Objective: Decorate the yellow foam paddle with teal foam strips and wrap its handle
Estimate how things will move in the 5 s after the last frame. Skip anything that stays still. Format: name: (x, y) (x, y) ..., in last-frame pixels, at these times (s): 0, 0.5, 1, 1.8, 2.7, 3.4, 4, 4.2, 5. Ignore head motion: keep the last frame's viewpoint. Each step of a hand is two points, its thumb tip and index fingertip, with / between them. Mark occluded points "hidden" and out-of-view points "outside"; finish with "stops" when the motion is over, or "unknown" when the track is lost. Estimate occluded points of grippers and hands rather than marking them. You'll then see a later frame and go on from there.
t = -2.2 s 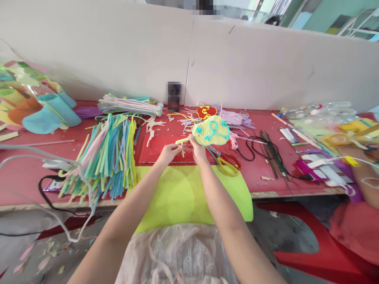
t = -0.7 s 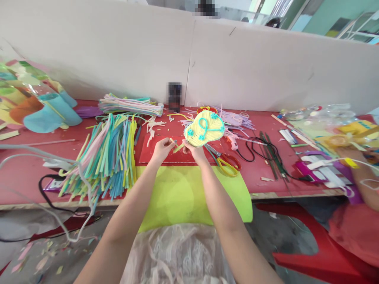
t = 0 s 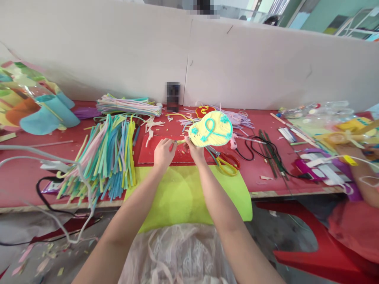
yellow and pink paddle with teal decorations: (210, 130) (213, 132) (206, 131) (201, 128) (209, 130) (210, 130) (205, 128) stops
left hand: (176, 144)/(178, 145) (183, 147)/(186, 150) (186, 149)/(186, 153) (179, 145)/(178, 150) (180, 147)/(182, 144) (180, 145)/(183, 144) (179, 145)/(176, 145) (179, 146)/(178, 144) (180, 149)/(179, 147)

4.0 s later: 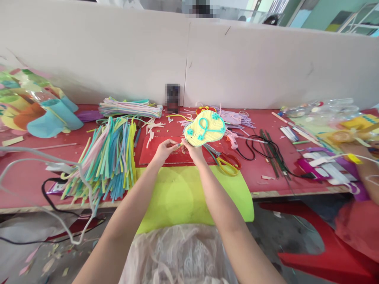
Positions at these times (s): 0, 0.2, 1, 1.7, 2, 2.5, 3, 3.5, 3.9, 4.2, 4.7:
yellow and pink paddle with teal decorations: (204, 129) (204, 128) (202, 131) (196, 119) (198, 120) (198, 121) (198, 121) (197, 122) (195, 123) (195, 122) (199, 127)
left hand: (179, 145)/(176, 145) (179, 147)/(178, 144) (180, 150)/(179, 148) (182, 152)/(183, 155) (184, 152)/(184, 155) (185, 149)/(186, 152) (185, 149)/(186, 153) (183, 148)/(188, 151) (183, 149)/(187, 152) (185, 151)/(186, 152) (170, 141)/(172, 146)
right hand: (184, 140)/(183, 143) (183, 139)/(183, 143) (183, 141)/(183, 146) (194, 139)/(189, 148) (190, 138)/(192, 147) (189, 136)/(191, 145) (188, 137)/(191, 145) (189, 137)/(191, 144) (188, 138)/(190, 145) (189, 137)/(189, 144) (191, 137)/(191, 137)

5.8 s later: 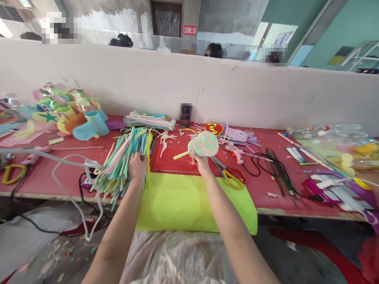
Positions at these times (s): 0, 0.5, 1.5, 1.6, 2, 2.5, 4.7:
yellow and pink paddle with teal decorations: (204, 145) (203, 145) (203, 146) (203, 146) (209, 147) (202, 147) (190, 143)
pale yellow pipe cleaner: hidden hidden (134, 142) (135, 143) (156, 141) (178, 129) (188, 139)
left hand: (144, 157)/(144, 156) (148, 159)/(149, 155) (136, 156)/(136, 158) (143, 156)/(144, 158) (172, 146)/(174, 149) (191, 156)/(190, 159) (186, 159)/(187, 164)
right hand: (193, 154)/(195, 156) (193, 153)/(194, 156) (193, 153)/(194, 155) (194, 153)/(194, 155) (201, 150)/(200, 150) (195, 152)/(194, 149) (198, 155)/(195, 156)

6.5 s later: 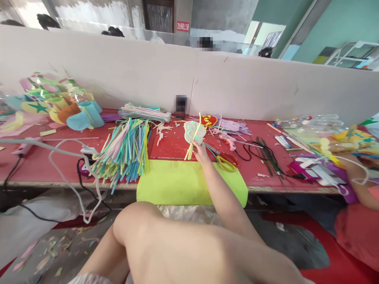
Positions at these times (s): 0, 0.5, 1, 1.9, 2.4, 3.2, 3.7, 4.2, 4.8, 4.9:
yellow and pink paddle with teal decorations: (194, 133) (197, 132) (204, 128) (192, 132) (183, 137) stops
pale yellow pipe cleaner: (195, 136) (197, 135) (210, 128) (156, 117) (159, 118) (213, 131) (214, 140) (222, 133) stops
right hand: (192, 142)/(194, 139) (192, 143)/(195, 139) (194, 140)/(196, 139) (190, 143)/(190, 141) (191, 142)/(189, 140) (194, 140)/(190, 144) (191, 142)/(188, 146) (197, 140)/(194, 144) stops

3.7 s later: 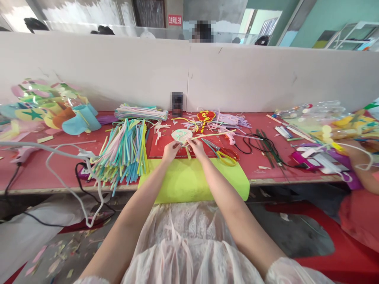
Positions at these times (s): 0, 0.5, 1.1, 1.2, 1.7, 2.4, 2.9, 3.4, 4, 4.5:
yellow and pink paddle with teal decorations: (182, 136) (182, 137) (181, 135) (180, 137) (175, 131) (183, 130) (181, 129) (174, 127) (166, 130) (160, 127)
pale yellow pipe cleaner: (213, 135) (221, 127) (220, 128) (218, 127) (212, 142) (214, 139) (218, 138) (202, 133) (200, 130) (199, 120)
left hand: (181, 145)/(182, 145) (177, 146)/(176, 140) (183, 144)/(183, 138) (184, 146)/(184, 140) (178, 143)/(175, 134) (186, 147)/(185, 141) (184, 146)/(184, 142) (180, 143)/(180, 139) (179, 142)/(177, 139) (177, 141)/(171, 137)
right hand: (189, 139)/(187, 143) (196, 136)/(193, 141) (197, 137)/(194, 142) (197, 137)/(194, 142) (191, 139)/(189, 140) (189, 139)/(189, 139) (189, 138)/(189, 139) (191, 137)/(188, 140) (189, 138)/(187, 142) (179, 146)/(179, 147)

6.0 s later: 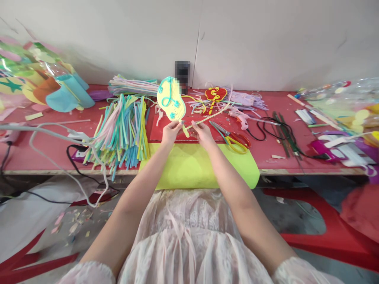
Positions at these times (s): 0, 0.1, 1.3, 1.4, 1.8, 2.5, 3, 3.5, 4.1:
yellow and pink paddle with teal decorations: (171, 99) (172, 99) (179, 99) (179, 99) (180, 100) (187, 97) (202, 100) stops
pale yellow pipe cleaner: (213, 115) (213, 118) (213, 112) (213, 111) (214, 111) (220, 113) (235, 109) (238, 109) (233, 110)
left hand: (183, 123)/(184, 122) (183, 123)/(184, 122) (185, 125)/(186, 121) (185, 125)/(186, 121) (185, 125)/(187, 122) (183, 123)/(187, 123) (188, 125)/(188, 128) (189, 127)/(190, 130) (189, 128)/(191, 131)
right hand: (193, 122)/(192, 124) (193, 123)/(192, 125) (189, 127)/(191, 125) (189, 127)/(191, 126) (189, 126)/(192, 126) (188, 128)/(194, 127) (192, 124)/(198, 124) stops

